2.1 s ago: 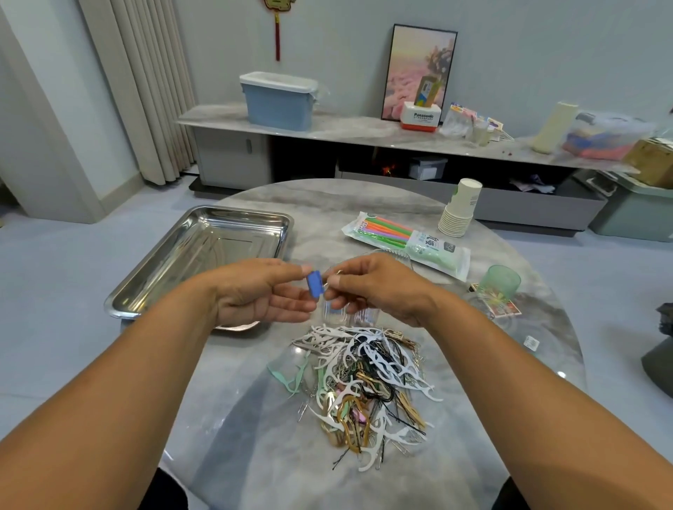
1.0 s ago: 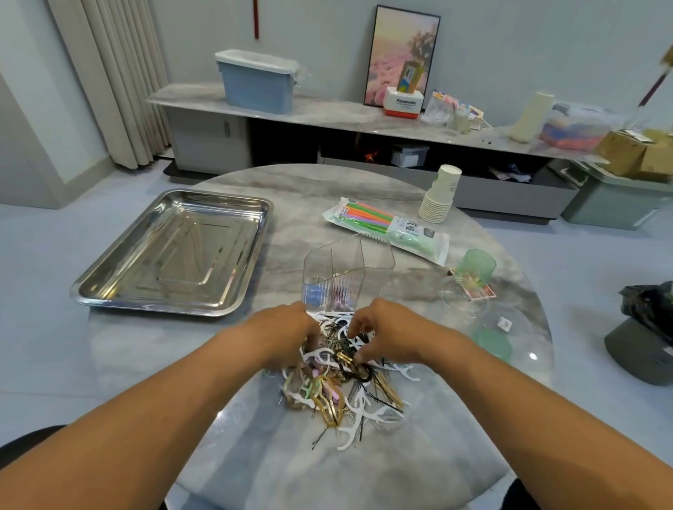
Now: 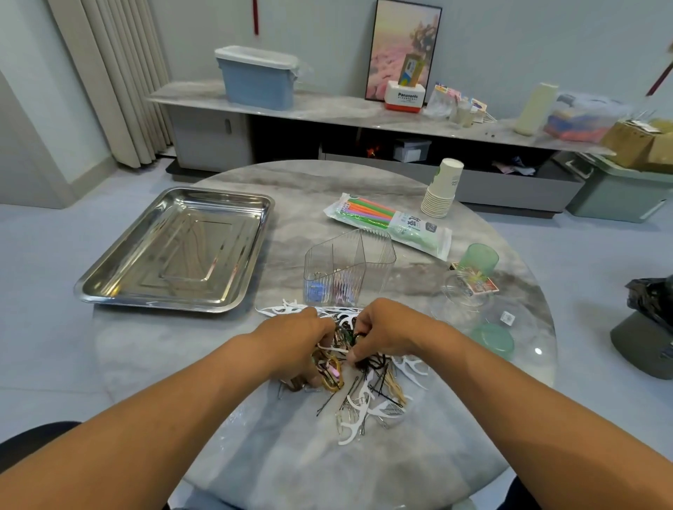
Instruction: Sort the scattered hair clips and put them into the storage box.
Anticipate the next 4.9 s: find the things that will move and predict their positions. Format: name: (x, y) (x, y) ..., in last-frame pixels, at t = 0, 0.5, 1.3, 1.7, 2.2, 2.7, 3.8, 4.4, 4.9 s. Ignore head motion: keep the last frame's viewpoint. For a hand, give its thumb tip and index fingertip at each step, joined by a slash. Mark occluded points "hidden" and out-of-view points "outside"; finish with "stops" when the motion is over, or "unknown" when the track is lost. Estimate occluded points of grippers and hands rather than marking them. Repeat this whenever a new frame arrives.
green and black hair ties: (363, 355) (378, 309) (361, 224) (346, 283) stops
tan hair ties: (330, 374) (328, 357) (331, 346) (328, 310) (342, 246) hidden (344, 269) stops
pink hair clip: (333, 370) (333, 370) (333, 370) (333, 370) (333, 370) (333, 370) (339, 356) (356, 345) (344, 314)
beige hair tie: hidden (289, 377) (289, 377) (289, 377) (289, 377) (291, 379) (313, 386) (325, 348) (334, 319)
left hand: (318, 384)/(324, 342) (323, 354)/(317, 339) (325, 337)/(321, 315) (315, 306)/(320, 296) (313, 257)/(306, 244) (291, 378)/(300, 343) (302, 397)/(313, 369) (316, 362)/(309, 361) (330, 311)/(327, 310)
right hand: (347, 361)/(366, 338) (367, 307)/(381, 304) (357, 221)/(369, 235) (340, 230)/(354, 231) (343, 237)/(344, 228) (322, 286)/(324, 287) (352, 368)/(352, 350) (370, 333)/(372, 328) (351, 302)/(352, 288)

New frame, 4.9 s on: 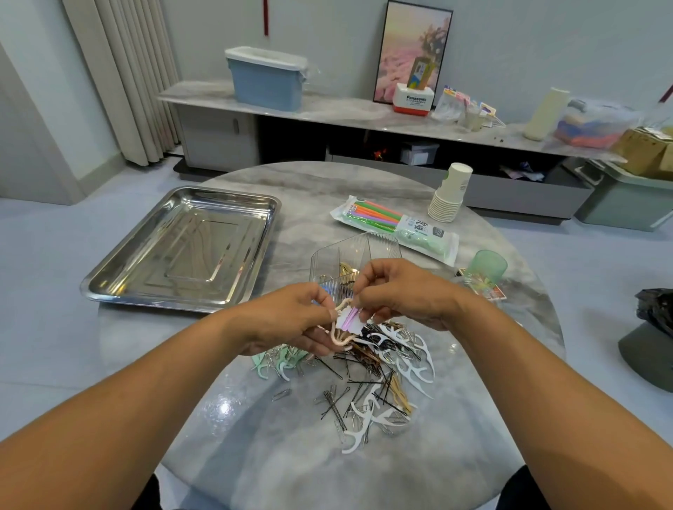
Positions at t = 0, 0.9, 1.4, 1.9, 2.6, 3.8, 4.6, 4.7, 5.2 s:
pink hair clip: (350, 319) (345, 262) stops
beige hair tie: (340, 324) (350, 287) hidden hidden hidden hidden hidden hidden hidden
brown hair clip: (364, 355) (364, 355) (360, 353) (362, 305) (376, 272) (366, 236) (346, 275) hidden hidden
left hand: (336, 315)/(333, 314) (319, 282)/(329, 269) (314, 362)/(326, 336) (306, 327)/(309, 314) (297, 330)/(294, 307) (303, 354)/(328, 319) (289, 363)/(307, 333) (297, 349)/(311, 326) (345, 331)/(356, 287)
right hand: (357, 307)/(358, 293) (366, 230)/(369, 236) (364, 370)/(371, 348) (369, 312)/(374, 320) (379, 273)/(386, 283) (363, 241)/(363, 230) (318, 363)/(311, 317) (338, 327)/(336, 312) (461, 265)/(465, 248)

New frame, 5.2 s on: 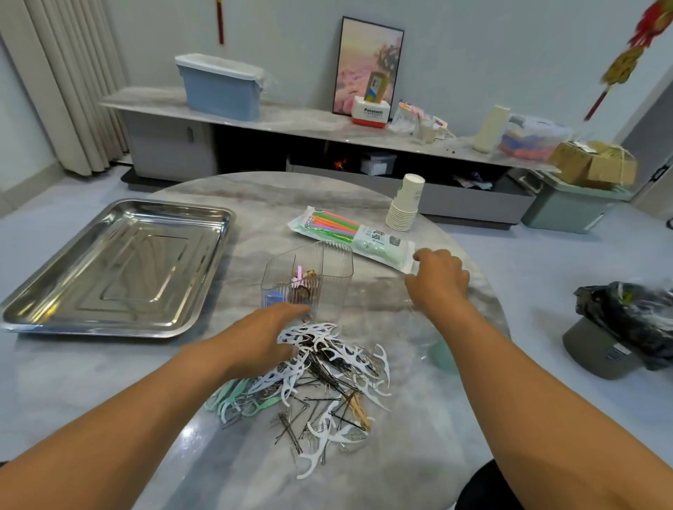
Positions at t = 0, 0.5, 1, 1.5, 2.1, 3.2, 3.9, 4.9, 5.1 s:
translucent green cup: (426, 271) (423, 267) (374, 266) (300, 297) (194, 350) (213, 333) stops
bunch of white floss picks: hidden hidden hidden hidden (275, 353) (314, 316) (327, 305) (308, 312) (311, 313)
left hand: (301, 347)/(312, 301) (319, 332)/(337, 295) (333, 331)/(327, 277) (321, 306)/(295, 265) (202, 380)/(213, 308) (294, 316)/(287, 270) (306, 312)/(309, 323) (294, 327)/(299, 329) (299, 326)/(314, 327)
right hand: (415, 274)/(418, 257) (421, 272)/(418, 258) (373, 244)/(380, 240) (324, 271)/(301, 289) (271, 404)/(264, 315) (322, 319)/(328, 317) (324, 308)/(336, 310) (325, 305)/(315, 311) (315, 313)/(314, 315)

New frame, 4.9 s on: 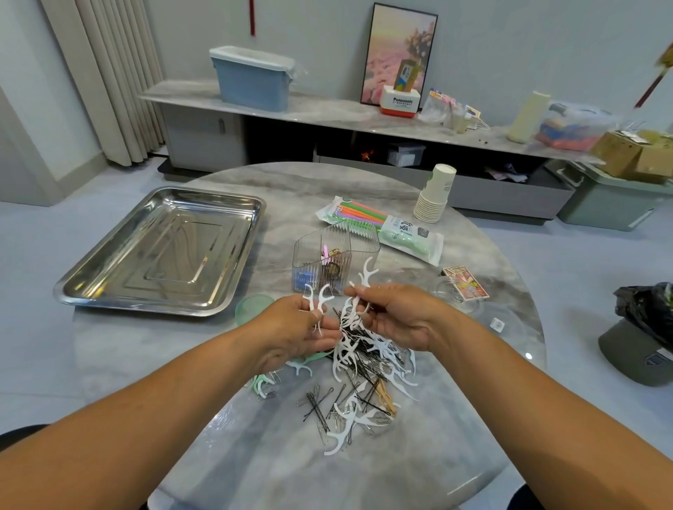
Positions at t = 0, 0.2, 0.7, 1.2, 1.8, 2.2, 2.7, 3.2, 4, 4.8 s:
translucent green cup: (253, 310) (253, 310) (253, 310) (253, 310) (253, 310) (253, 310) (253, 310) (253, 310) hidden (270, 307)
bunch of white floss picks: (336, 298) (340, 299) (332, 301) (332, 299) (321, 291) (316, 275) (334, 296) (325, 295) (289, 290) (298, 281)
left hand: (322, 312)/(327, 314) (327, 311)/(342, 312) (326, 313)/(338, 315) (331, 308)/(341, 314) (331, 297)/(327, 305) (308, 276)/(314, 290) (325, 293)/(343, 301) (324, 291)/(337, 303) (308, 310)/(328, 316) (288, 328)/(280, 270)
right hand: (353, 291)/(344, 297) (343, 299)/(342, 301) (349, 289)/(337, 300) (350, 284)/(341, 296) (352, 293)/(343, 279) (355, 277)/(355, 272) (328, 313)/(331, 314) (332, 289)/(338, 289) (287, 290)/(279, 297) (301, 283)/(294, 277)

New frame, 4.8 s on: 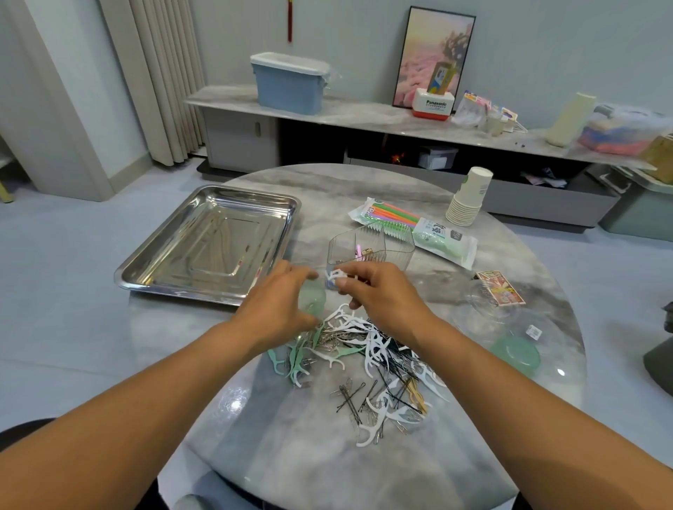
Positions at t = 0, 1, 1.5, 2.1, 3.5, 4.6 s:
translucent green cup: (309, 300) (297, 303) (293, 298) (287, 290) stops
bunch of white floss picks: (336, 277) (297, 306) (293, 299) (286, 289) stops
bunch of white and green floss picks: hidden (358, 331) (366, 337) (357, 326) (372, 277) (355, 307)
left hand: (323, 322)/(317, 266) (312, 323)/(297, 269) (339, 281)/(342, 255) (341, 303)/(349, 291) (358, 301)/(359, 303) (339, 266)/(363, 311)
right hand: (339, 279)/(332, 272) (374, 371)/(349, 320) (367, 363)/(357, 320) (373, 343)/(383, 333) (392, 283)/(403, 285) (379, 303)/(377, 297)

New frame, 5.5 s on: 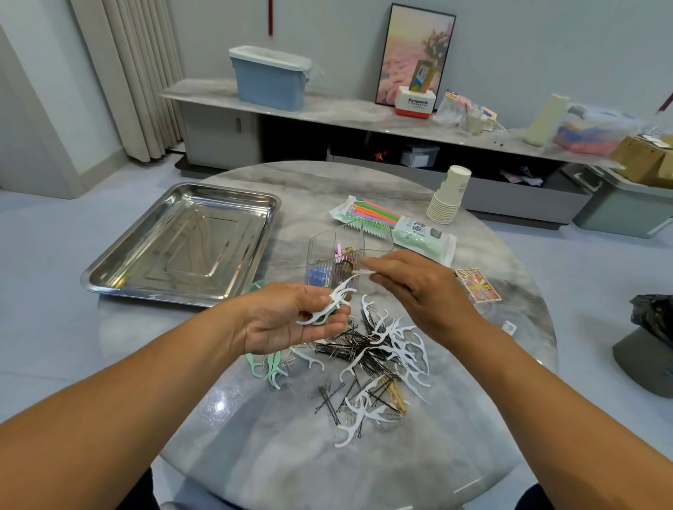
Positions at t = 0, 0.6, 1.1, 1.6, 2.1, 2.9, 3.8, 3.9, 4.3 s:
translucent green cup: (259, 287) (259, 287) (259, 287) (259, 287) (259, 287) (264, 306) (290, 306) (296, 306) (313, 290)
bunch of white and green floss picks: (333, 301) (341, 311) (350, 295) (324, 305) (334, 295) (331, 278) (322, 282) (318, 289) (321, 292)
left hand: (328, 305)/(345, 305) (347, 298)/(361, 307) (345, 317)/(362, 307) (331, 268)/(359, 297) (332, 291)/(348, 283) (296, 317)/(275, 236) (301, 334)/(310, 259) (305, 339)/(312, 260) (315, 317)/(330, 246)
right hand: (376, 276)/(363, 257) (367, 283)/(343, 252) (368, 284)/(371, 285) (329, 301)/(337, 300) (332, 276)/(334, 283) (351, 276)/(350, 273) (342, 279)/(342, 274) (335, 285)/(337, 281) (335, 287)/(336, 285)

